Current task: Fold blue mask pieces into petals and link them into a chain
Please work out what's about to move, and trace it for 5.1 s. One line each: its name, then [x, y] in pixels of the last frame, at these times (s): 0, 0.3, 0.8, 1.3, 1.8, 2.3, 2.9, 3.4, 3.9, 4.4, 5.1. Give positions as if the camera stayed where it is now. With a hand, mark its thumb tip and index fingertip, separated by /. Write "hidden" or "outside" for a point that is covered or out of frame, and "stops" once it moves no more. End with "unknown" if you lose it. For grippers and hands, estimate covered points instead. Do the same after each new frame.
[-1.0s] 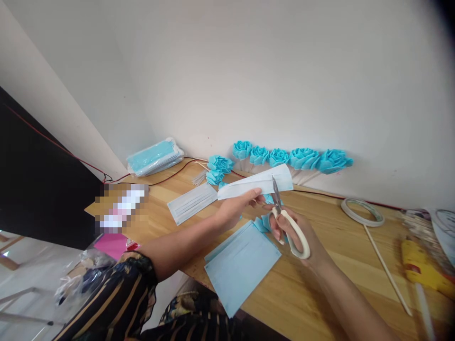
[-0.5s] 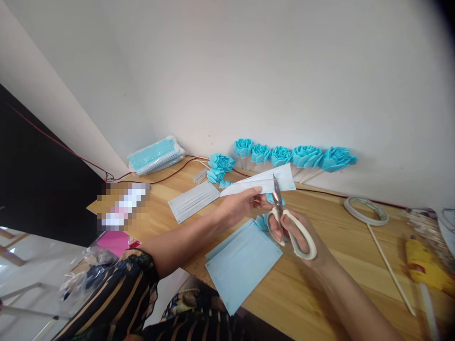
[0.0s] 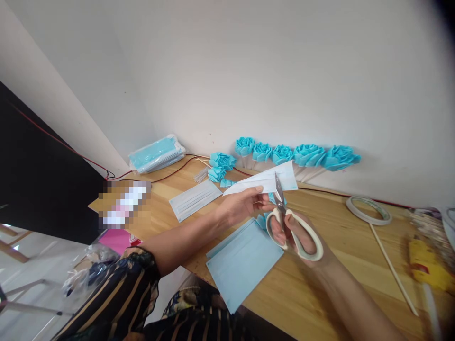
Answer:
white-handled scissors: [288, 220] [288, 219] [286, 217] [301, 213] [328, 205] [310, 205] [317, 203] [306, 206] [330, 202] [313, 206] [301, 207]
light blue face mask: [262, 182] [262, 181] [256, 179] [242, 173] [257, 189] [259, 198] [268, 196] [266, 200] [282, 192] [289, 205] [272, 202]
left hand: [267, 186]/[266, 197] [267, 186]/[265, 196] [262, 182]/[260, 189] [248, 171]/[246, 179] [267, 189]/[261, 199] [276, 202]/[270, 208] [278, 198]/[267, 203] [282, 207]/[272, 211] [271, 191]/[270, 198] [284, 215]/[276, 214] [281, 203]/[272, 205]
right hand: [284, 214]/[275, 225] [282, 214]/[279, 228] [282, 214]/[270, 217] [279, 214]/[283, 205] [297, 202]/[311, 195] [286, 204]/[295, 196] [292, 203]/[302, 194] [285, 205]/[295, 195] [302, 200]/[317, 187] [287, 207]/[301, 192] [279, 210]/[289, 195]

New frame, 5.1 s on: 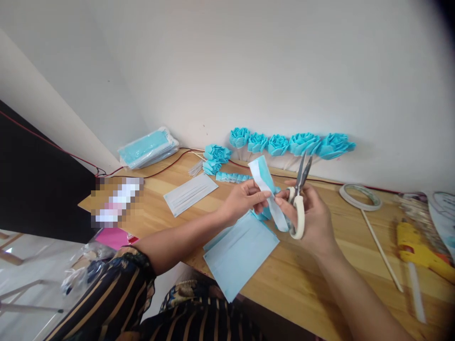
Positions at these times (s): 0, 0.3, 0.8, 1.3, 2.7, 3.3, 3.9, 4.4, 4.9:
white-handled scissors: [297, 196] [293, 199] [288, 204] [292, 200] [299, 196] [298, 197] [297, 197] [297, 196] [310, 195]
light blue face mask: [268, 192] [275, 203] [274, 215] [272, 220] [277, 215] [271, 212] [269, 212] [269, 212] [283, 212]
left hand: [276, 193]/[268, 196] [274, 189]/[266, 199] [272, 194]/[268, 182] [277, 198]/[265, 197] [200, 151]/[197, 154] [196, 161]/[193, 164] [197, 162]/[194, 166] [201, 157]/[196, 162] [230, 162]/[231, 163]
right hand: [275, 200]/[285, 185] [270, 204]/[278, 188] [268, 208]/[275, 188] [269, 206]/[279, 188] [276, 204]/[285, 188] [275, 202]/[284, 189] [274, 201]/[284, 190] [275, 202]/[284, 190] [284, 197]/[290, 187]

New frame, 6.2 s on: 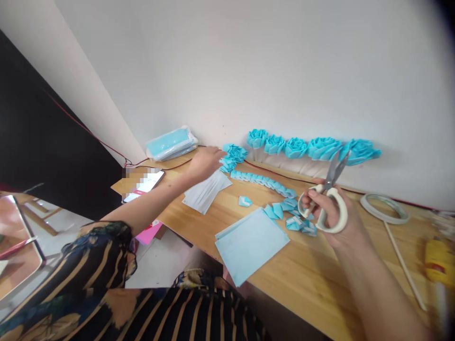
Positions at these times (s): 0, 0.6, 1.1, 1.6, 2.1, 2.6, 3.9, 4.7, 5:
white-handled scissors: [327, 192] [325, 195] [303, 200] [322, 198] [331, 193] [328, 196] [317, 200] [311, 199] [314, 196]
light blue face mask: hidden hidden hidden [279, 199] [274, 193] [285, 186] [269, 214] [264, 182] [254, 177]
light blue face mask: [252, 245] [249, 238] [253, 222] [270, 231] [264, 243] stops
left hand: [224, 166]/[229, 160] [252, 220]/[241, 218] [260, 208]/[254, 212] [278, 195]/[262, 198] [262, 168]/[257, 174] [267, 177]/[266, 162] [278, 192]/[278, 196] [267, 174]/[272, 175] [264, 169]/[260, 175]
right hand: [307, 192]/[315, 185] [306, 192]/[313, 185] [285, 202]/[291, 189] [296, 200]/[306, 188] [307, 192]/[317, 185] [304, 193]/[313, 192] [297, 202]/[301, 192] [289, 196]/[299, 190] [297, 196]/[299, 188]

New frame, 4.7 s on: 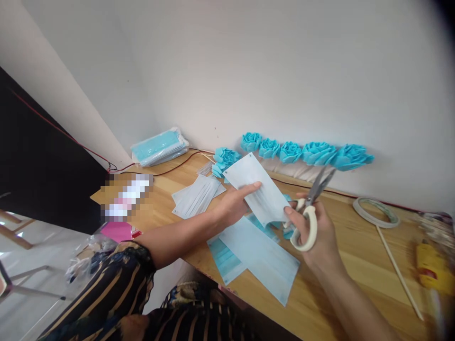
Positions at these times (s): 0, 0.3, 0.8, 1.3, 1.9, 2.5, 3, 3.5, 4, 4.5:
white-handled scissors: [308, 208] [312, 205] [299, 215] [289, 220] [291, 220] [289, 218] [306, 214] [311, 212] [298, 214] [297, 216]
light blue face mask: [259, 190] [247, 184] [250, 186] [255, 193] [256, 193] [255, 192] [245, 186] [272, 210] [274, 220] [271, 229]
left hand: [262, 183]/[266, 183] [259, 177]/[254, 182] [266, 185]/[259, 188] [271, 195]/[263, 196] [273, 198]/[264, 199] [271, 198]/[266, 198] [259, 179]/[253, 181] [278, 204]/[282, 204] [275, 204]/[275, 195] [278, 208]/[273, 210]
right hand: [285, 206]/[295, 198] [294, 206]/[294, 196] [283, 221]/[279, 203] [275, 227]/[270, 208] [277, 230]/[271, 214] [277, 229]/[271, 211] [284, 217]/[288, 205] [281, 211]/[295, 201] [274, 215]/[286, 202] [274, 217]/[283, 205]

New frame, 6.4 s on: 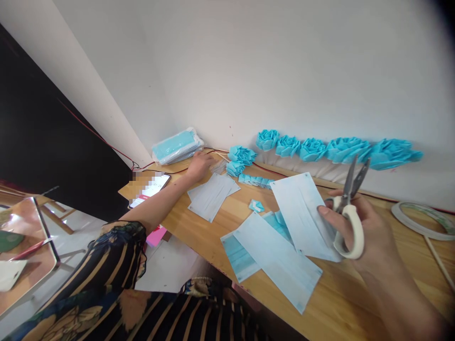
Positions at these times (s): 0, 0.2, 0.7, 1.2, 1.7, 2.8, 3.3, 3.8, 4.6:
white-handled scissors: [348, 207] [353, 208] [344, 207] [284, 229] [313, 226] [351, 206] [328, 212] [326, 213] [317, 220]
light blue face mask: [304, 217] [308, 214] [256, 186] [212, 195] stops
light blue face mask: [278, 260] [278, 260] [278, 260] [277, 260] [284, 243] [309, 203] [292, 207] [274, 193] [279, 185]
left hand: [212, 162]/[217, 164] [225, 160]/[230, 156] [256, 180]/[255, 167] [210, 180]/[216, 162] [250, 188]/[255, 179] [292, 191]/[286, 199] [300, 207]/[297, 201] [286, 184]/[281, 192] [292, 195]/[283, 195]
right hand: [314, 206]/[326, 196] [320, 205]/[332, 196] [315, 209]/[322, 197] [282, 234]/[278, 225] [292, 228]/[291, 214] [320, 204]/[330, 195] [298, 211]/[306, 200] [305, 211]/[304, 201] [297, 218]/[291, 206]

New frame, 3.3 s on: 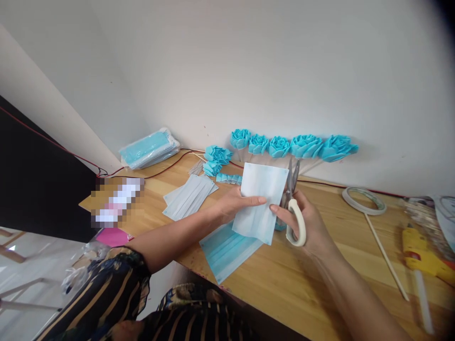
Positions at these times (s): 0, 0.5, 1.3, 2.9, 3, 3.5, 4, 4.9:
white-handled scissors: [292, 203] [291, 204] [284, 211] [285, 211] [284, 211] [282, 214] [284, 211] [286, 206]
light blue face mask: [260, 202] [244, 190] [249, 182] [250, 183] [250, 183] [249, 182] [244, 191] [257, 212]
left hand: [268, 201]/[268, 196] [256, 180]/[253, 188] [262, 191]/[255, 191] [262, 190]/[256, 192] [262, 191]/[255, 193] [260, 187]/[251, 192] [258, 184]/[253, 187] [270, 199]/[265, 195]
right hand: [268, 205]/[275, 193] [272, 204]/[273, 195] [267, 212]/[263, 200] [268, 216]/[264, 201] [268, 216]/[264, 201] [269, 218]/[261, 204] unknown

